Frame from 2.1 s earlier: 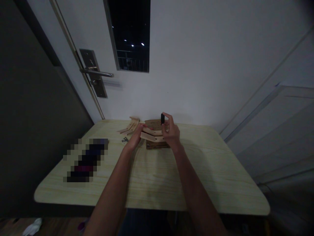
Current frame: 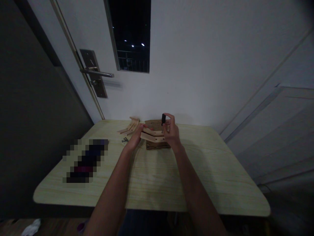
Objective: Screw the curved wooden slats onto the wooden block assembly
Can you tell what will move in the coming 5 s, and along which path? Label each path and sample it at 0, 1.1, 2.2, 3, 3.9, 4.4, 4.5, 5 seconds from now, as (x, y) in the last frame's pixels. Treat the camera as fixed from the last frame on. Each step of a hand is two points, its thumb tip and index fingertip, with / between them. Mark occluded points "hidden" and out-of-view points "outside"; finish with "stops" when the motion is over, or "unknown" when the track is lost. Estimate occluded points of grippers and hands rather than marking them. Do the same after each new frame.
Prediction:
right hand: (164, 125)/(164, 115) (164, 124)/(164, 115) (164, 121)/(164, 117) (164, 119)/(164, 115) stops

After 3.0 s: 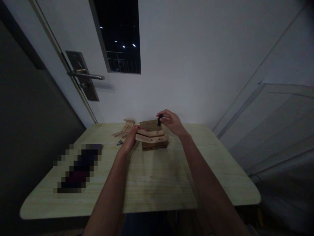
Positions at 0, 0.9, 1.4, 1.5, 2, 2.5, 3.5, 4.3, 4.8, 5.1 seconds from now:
right hand: (159, 119)/(158, 116) (157, 120)/(156, 116) (158, 121)/(156, 115) (156, 122)/(156, 117) (156, 119)/(156, 117) (155, 120)/(155, 118) (158, 120)/(156, 118) (157, 122)/(154, 121) (156, 123)/(158, 121) (154, 123)/(155, 122)

